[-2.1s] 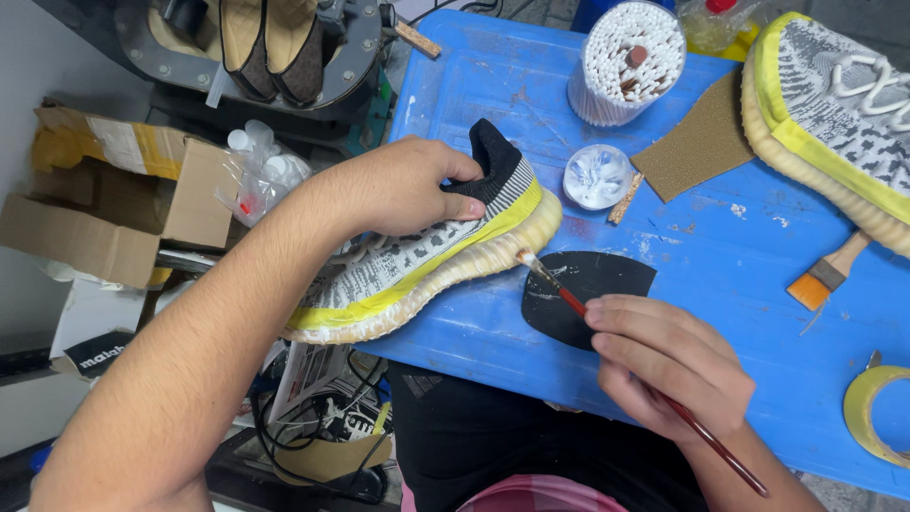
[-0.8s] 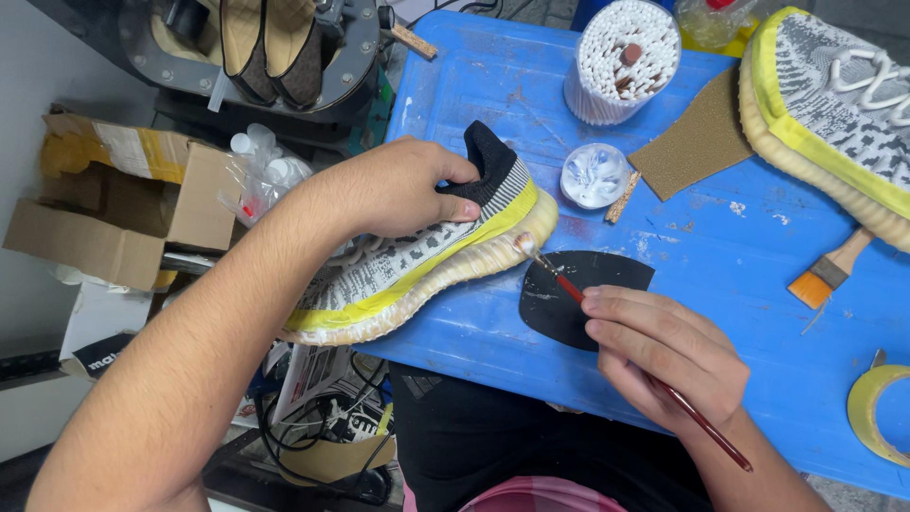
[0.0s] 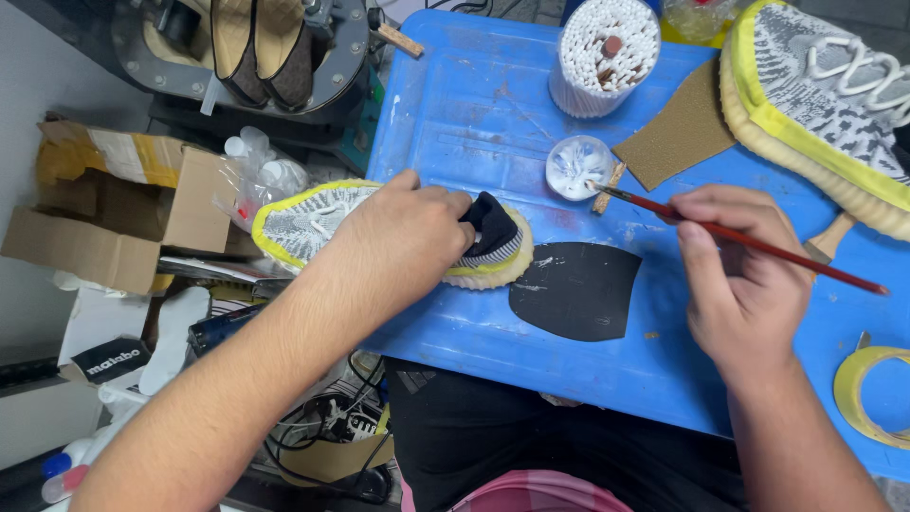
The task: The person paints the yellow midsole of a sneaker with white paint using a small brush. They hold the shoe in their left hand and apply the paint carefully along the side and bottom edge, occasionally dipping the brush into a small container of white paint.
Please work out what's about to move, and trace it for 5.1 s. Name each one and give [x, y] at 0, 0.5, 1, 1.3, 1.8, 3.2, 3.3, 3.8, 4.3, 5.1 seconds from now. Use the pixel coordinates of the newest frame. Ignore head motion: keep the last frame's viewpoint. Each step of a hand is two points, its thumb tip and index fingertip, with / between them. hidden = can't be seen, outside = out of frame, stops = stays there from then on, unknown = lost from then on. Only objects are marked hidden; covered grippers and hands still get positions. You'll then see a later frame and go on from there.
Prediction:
grey-white knit sneaker with yellow tape: [387, 232] [395, 240] [398, 248] [404, 248] [404, 248] [407, 241] [406, 241] [415, 227] [408, 224] [406, 227]
thin red-handled paintbrush: [737, 238] [678, 188] [695, 190] [713, 189] [754, 201] [729, 193] [744, 201] [690, 355] [618, 366] [616, 382]
black rubber heel pad: [574, 290] [574, 290] [574, 290] [580, 300] [656, 280] stops
left hand: [449, 242]/[458, 238] [448, 249]/[459, 236] [491, 277]/[470, 241] [559, 348]/[537, 309] [498, 265]/[470, 263] [508, 233]/[469, 229] [515, 227]/[472, 225] [530, 205]/[495, 197] stops
right hand: [691, 229]/[695, 217] [641, 190]/[647, 178] [653, 188]/[657, 183] [672, 187]/[679, 180] [725, 191]/[730, 185] [712, 186]/[708, 180] [740, 197]/[735, 188] [652, 327]/[662, 316] [589, 343]/[592, 330] [583, 349]/[582, 331]

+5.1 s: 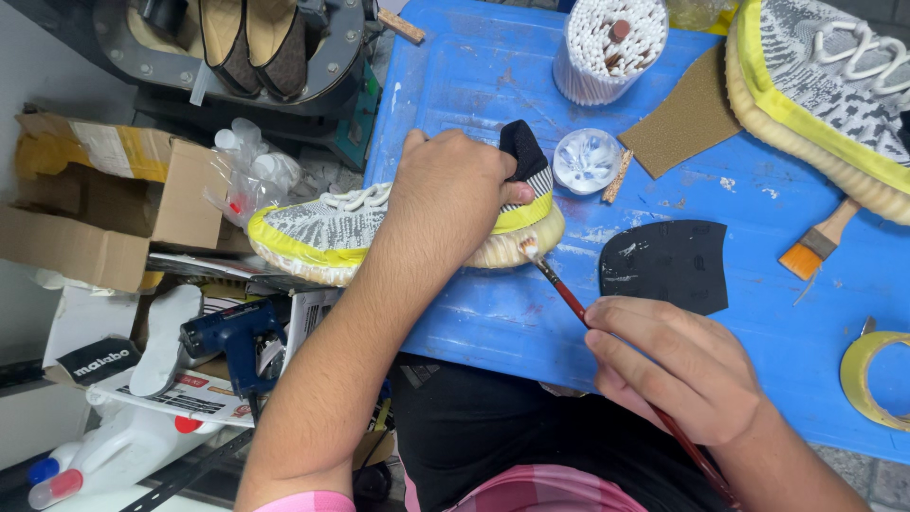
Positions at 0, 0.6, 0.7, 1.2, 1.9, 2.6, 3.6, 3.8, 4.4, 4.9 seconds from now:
grey-white knit sneaker with yellow tape: [409, 222] [410, 220] [411, 219] [409, 217] [408, 218] [412, 220] [442, 246] [434, 257] [439, 278] [467, 273]
thin red-handled paintbrush: [633, 377] [637, 375] [642, 383] [663, 372] [665, 364] [656, 385] [775, 288] [772, 287] [742, 242] [670, 206]
left hand: [536, 198]/[498, 193] [536, 196]/[497, 192] [536, 196]/[498, 192] [534, 190]/[496, 185] [531, 193]/[495, 189] [534, 195]/[498, 187] [518, 276]/[522, 246] [502, 304]/[505, 286] [559, 359]/[516, 326] [431, 409]/[424, 373]
right hand: [597, 344]/[598, 326] [598, 354]/[604, 330] [602, 353]/[603, 336] [623, 340]/[627, 325] [622, 329]/[625, 319] [619, 351]/[620, 344] [810, 299]/[773, 293] [822, 300]/[773, 295] [793, 244]/[751, 242] [651, 204]/[650, 193]

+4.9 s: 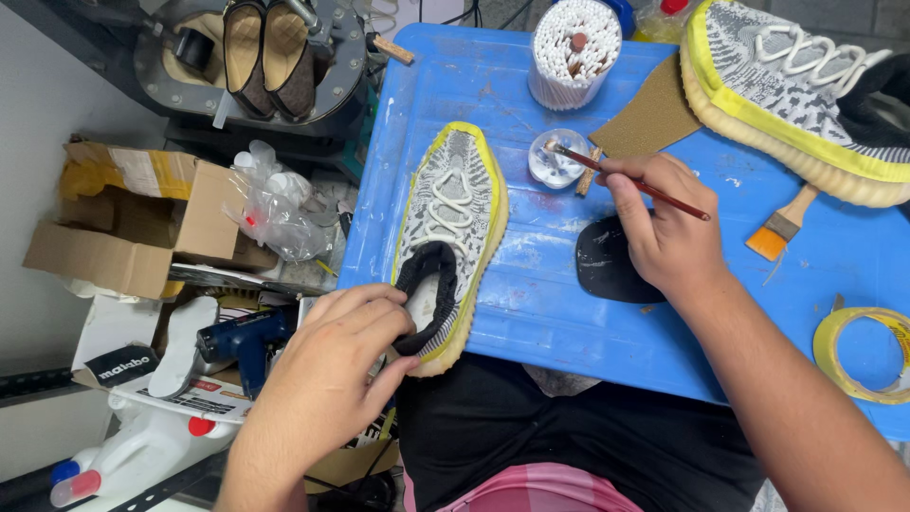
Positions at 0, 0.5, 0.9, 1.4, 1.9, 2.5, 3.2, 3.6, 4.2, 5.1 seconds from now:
grey-white knit sneaker with yellow tape: [448, 246] [446, 245] [433, 235] [422, 230] [455, 225] [455, 222] [456, 219] [453, 218] [449, 217] [443, 220]
thin red-handled paintbrush: [628, 181] [614, 180] [688, 155] [703, 191] [650, 403] [644, 417] [650, 370] [653, 367] [644, 373] [602, 303]
left hand: [413, 364]/[406, 331] [448, 333]/[421, 303] [379, 297]/[374, 279] [384, 272]/[376, 259] [470, 256]/[450, 249] [467, 254]/[450, 251] [456, 253]/[439, 241] [444, 250]/[429, 236] [432, 245]/[420, 231] [397, 243]/[385, 229]
right hand: [612, 179]/[611, 170] [598, 178]/[601, 173] [693, 138]/[666, 156] [752, 183]/[706, 199] [651, 399]/[625, 368] [627, 411]/[610, 382] [636, 362]/[610, 345] [641, 361]/[613, 343] [634, 368]/[606, 347] [638, 301]/[605, 303]

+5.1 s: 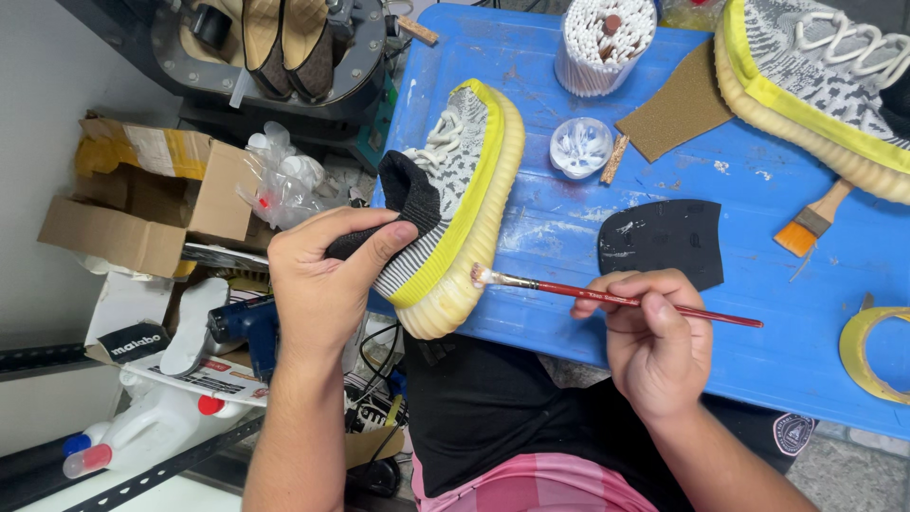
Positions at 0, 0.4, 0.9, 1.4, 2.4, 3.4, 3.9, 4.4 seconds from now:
grey-white knit sneaker with yellow tape: [458, 209] [452, 209] [448, 212] [451, 211] [424, 227] [426, 221] [409, 203] [420, 195]
thin red-handled paintbrush: [619, 299] [619, 314] [610, 342] [643, 364] [706, 188] [678, 166] [687, 171] [563, 273]
left hand: [410, 232]/[398, 217] [405, 238]/[392, 222] [400, 242]/[390, 227] [401, 250]/[388, 237] [388, 313]/[369, 283] [400, 275]/[378, 263] [369, 233]/[349, 229] [379, 224]/[365, 225]
right hand: [656, 298]/[622, 299] [650, 316]/[619, 305] [626, 351]/[601, 328] [646, 366]/[620, 341] [700, 172]/[677, 177] [668, 151]/[655, 167] [728, 153]/[677, 181] [580, 270]/[558, 263]

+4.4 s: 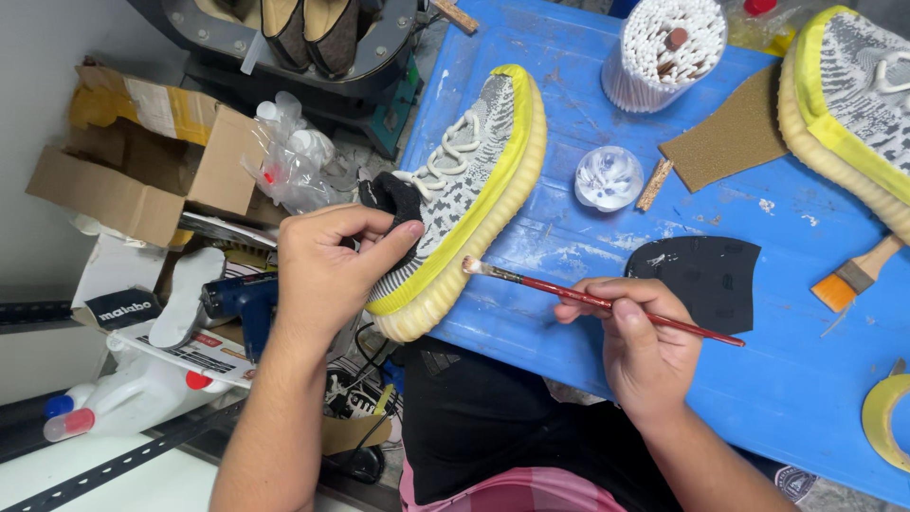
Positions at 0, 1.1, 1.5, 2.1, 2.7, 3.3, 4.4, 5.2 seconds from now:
grey-white knit sneaker with yellow tape: [461, 203] [464, 207] [463, 208] [459, 213] [450, 245] [452, 241] [453, 238] [459, 228]
thin red-handled paintbrush: [604, 304] [621, 333] [610, 333] [655, 346] [774, 263] [750, 236] [741, 225] [579, 385]
left hand: [414, 230]/[398, 228] [419, 233]/[406, 228] [418, 234]/[405, 229] [419, 242]/[404, 236] [400, 267]/[386, 252] [401, 264]/[388, 248] [404, 262]/[390, 245] [411, 249]/[398, 236]
right hand: [624, 304]/[599, 293] [623, 326]/[599, 313] [614, 331]/[593, 316] [662, 343]/[640, 325] [803, 258]/[774, 267] [745, 219]/[726, 221] [738, 201]/[714, 225] [565, 384]/[562, 349]

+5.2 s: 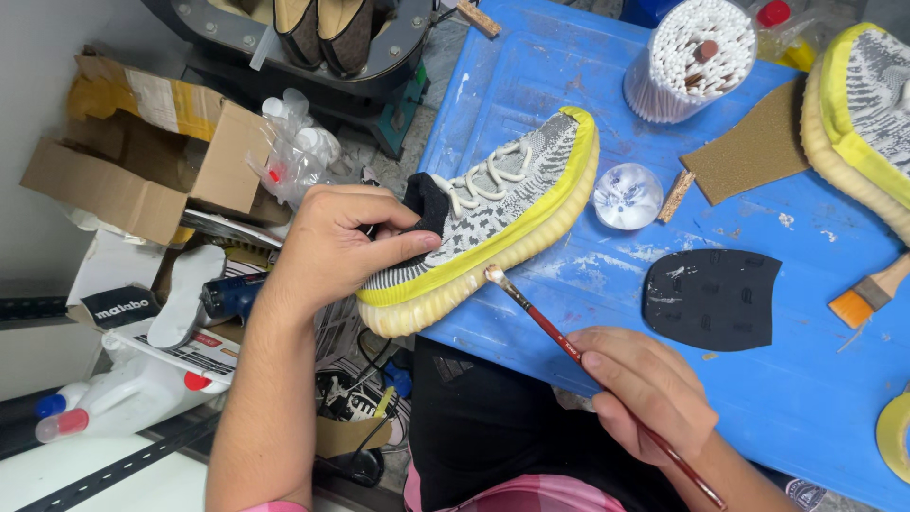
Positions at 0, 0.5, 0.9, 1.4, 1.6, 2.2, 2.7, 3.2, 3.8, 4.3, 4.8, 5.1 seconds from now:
grey-white knit sneaker with yellow tape: [482, 225] [480, 225] [482, 226] [480, 233] [478, 233] [458, 248] [456, 249] [457, 250] [450, 227] stops
thin red-handled paintbrush: [606, 387] [594, 393] [597, 400] [629, 386] [642, 383] [796, 276] [743, 255] [755, 263] [758, 329] [593, 355] [635, 345] [658, 328]
left hand: [432, 245]/[419, 231] [431, 243]/[419, 229] [433, 245]/[421, 231] [429, 250]/[417, 237] [428, 254]/[417, 240] [403, 285]/[388, 257] [407, 293]/[398, 266] [416, 291]/[404, 263] [428, 246]/[380, 243] stops
right hand: [591, 386]/[588, 350] [580, 386]/[579, 355] [584, 397]/[582, 362] [606, 375]/[610, 348] [625, 374]/[629, 350] [799, 260]/[774, 265] [725, 230]/[712, 239] [740, 235]/[722, 245] [789, 335]/[748, 312] [584, 350]/[576, 329] [631, 336]/[615, 320] [652, 318]/[637, 306]

